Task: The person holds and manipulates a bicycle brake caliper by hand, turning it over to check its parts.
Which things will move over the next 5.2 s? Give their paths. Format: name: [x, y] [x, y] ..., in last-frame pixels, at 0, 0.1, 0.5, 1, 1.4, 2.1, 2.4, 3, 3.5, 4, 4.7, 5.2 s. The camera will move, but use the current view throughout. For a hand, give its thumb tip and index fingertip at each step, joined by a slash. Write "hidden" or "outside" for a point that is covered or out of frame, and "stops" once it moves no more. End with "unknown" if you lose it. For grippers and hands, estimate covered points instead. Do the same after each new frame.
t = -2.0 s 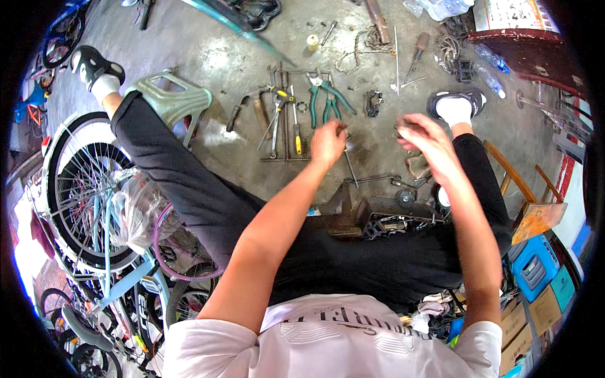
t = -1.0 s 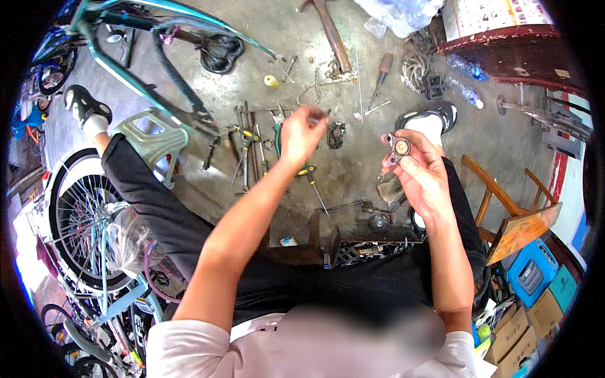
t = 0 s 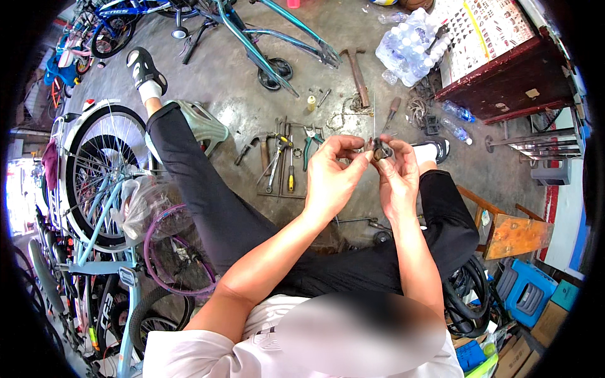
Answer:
small round caliper half: [380, 149] [380, 151] [379, 156] [377, 155] [371, 155] [351, 168] [458, 158] [478, 100] [398, 135] [388, 136] [393, 138] [392, 132]
black brake caliper body: [354, 153] [354, 153] [354, 153] [354, 153] [354, 153] [354, 153] [354, 153] [354, 153] [354, 153] [353, 153] [359, 148] [373, 134]
left hand: [368, 156]/[360, 145] [370, 159]/[362, 146] [371, 165]/[366, 151] [370, 167]/[367, 151] [362, 162]/[359, 151] [324, 164]/[336, 164] [296, 173]/[297, 177] [320, 193]/[315, 190] [328, 180]/[329, 173] [349, 166]/[350, 139] [354, 161]/[358, 134] [368, 146]/[373, 121]
right hand: [382, 160]/[391, 145] [382, 162]/[391, 147] [382, 166]/[388, 140] [381, 168]/[383, 141] [373, 167]/[378, 142] [357, 180]/[358, 150] [458, 181]/[456, 126] [481, 110]/[477, 84] [397, 140]/[398, 127] [389, 140]/[390, 130] [392, 141]/[393, 133] [392, 135]/[393, 127]

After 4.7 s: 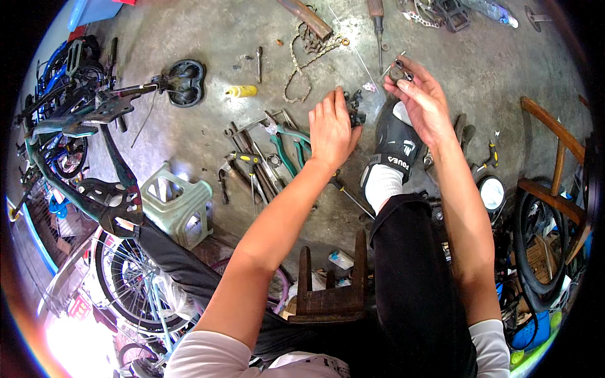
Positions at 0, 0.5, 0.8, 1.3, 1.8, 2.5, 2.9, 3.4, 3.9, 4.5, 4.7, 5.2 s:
small round caliper half: [400, 72] [392, 59] [390, 58] [385, 86] [383, 92] [371, 94] [369, 98] [374, 104] [369, 97] [366, 84] [362, 87] [354, 93]
black brake caliper body: [354, 108] [364, 72] [361, 72] stops
left hand: [358, 128]/[339, 88] [368, 92]/[352, 51] [363, 94]/[345, 52] [316, 122]/[309, 110] [318, 112]/[313, 107] [362, 106]/[362, 92] [359, 109]/[358, 96] [358, 113]/[358, 100] [360, 104]/[355, 93] [358, 86]/[354, 82] [354, 90]/[352, 88] [348, 99]/[344, 91]
right hand: [402, 82]/[396, 60] [395, 68]/[390, 48] [394, 67]/[388, 48] [389, 96]/[386, 74] [386, 101]/[383, 77] [374, 99]/[373, 78] [369, 104]/[366, 87] [380, 109]/[381, 94] [375, 105]/[377, 94] [371, 90]/[371, 83] [365, 96]/[366, 91] [359, 100]/[358, 98]

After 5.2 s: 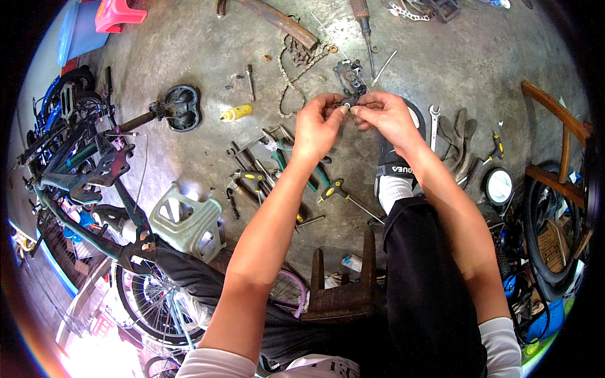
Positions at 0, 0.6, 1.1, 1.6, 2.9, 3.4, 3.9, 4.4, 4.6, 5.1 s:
small round caliper half: [349, 101] [349, 102] [346, 101] [344, 100] [362, 86] [352, 96] [341, 103] [338, 78] [340, 79] [336, 74]
left hand: [343, 109]/[339, 100] [347, 112]/[339, 96] [344, 111]/[339, 93] [342, 111]/[337, 93] [333, 115]/[333, 101] [346, 98]/[347, 94] [335, 109]/[332, 105] [329, 79]/[332, 81] stops
right hand: [354, 109]/[354, 106] [361, 99]/[355, 100] [358, 99]/[353, 101] [358, 96]/[352, 101] [372, 91]/[370, 86] [362, 101]/[360, 96] [352, 111]/[350, 100] [365, 94]/[367, 82] [361, 92]/[366, 80] [367, 83]/[368, 81]

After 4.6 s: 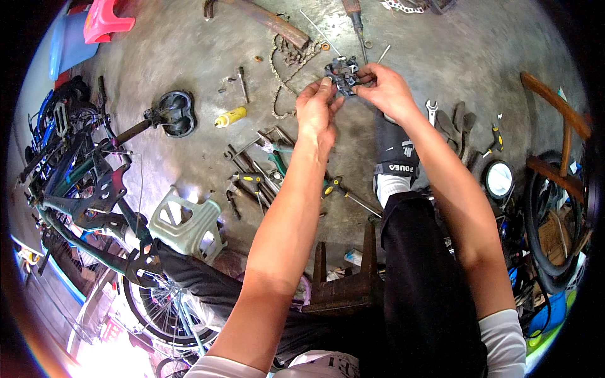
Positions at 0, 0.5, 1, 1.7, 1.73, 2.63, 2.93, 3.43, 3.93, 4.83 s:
small round caliper half: [334, 77] [329, 71] [327, 70] [327, 72] [325, 72] [333, 74] [334, 74] [333, 74] [329, 74] [304, 98]
black brake caliper body: [347, 75] [347, 75] [346, 75] [346, 76] [345, 76] [349, 76] [349, 76] [348, 77] [347, 77] [330, 102]
left hand: [326, 77]/[329, 78] [322, 75]/[325, 75] [319, 75]/[322, 75] [319, 76]/[323, 76] [318, 76]/[323, 76] [324, 76]/[329, 75] [326, 76]/[332, 76] [325, 75]/[333, 75] [321, 76]/[331, 73] [292, 95]/[308, 90]
right hand: [356, 89]/[360, 75] [361, 79]/[363, 77] [357, 78]/[361, 78] [359, 92]/[365, 85] [359, 93]/[365, 85] [356, 98]/[363, 80] [357, 98]/[363, 81] [355, 101]/[362, 84] [356, 101]/[362, 81] [359, 81]/[337, 84]

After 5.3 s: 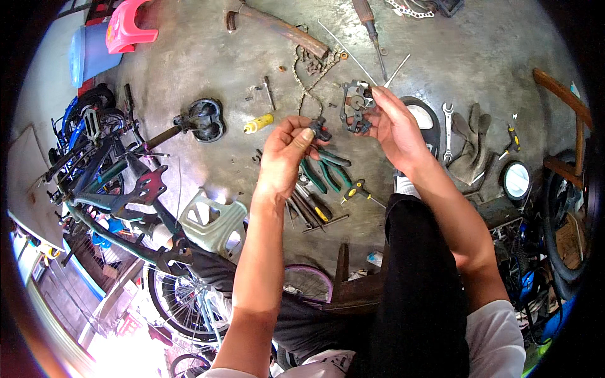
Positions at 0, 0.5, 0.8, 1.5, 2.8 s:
small round caliper half: [319, 129] [336, 137] [378, 143] [389, 138] [359, 125]
black brake caliper body: [357, 107] [362, 91] [366, 81] [378, 77] [382, 80]
left hand: [310, 129]/[313, 123] [329, 135]/[334, 130] [371, 139]/[373, 134] [378, 139]/[380, 129] [347, 129]/[361, 117]
right hand: [377, 90]/[361, 91] [384, 81]/[367, 79] [389, 75]/[373, 71] [404, 73]/[383, 67] [405, 74]/[394, 72]

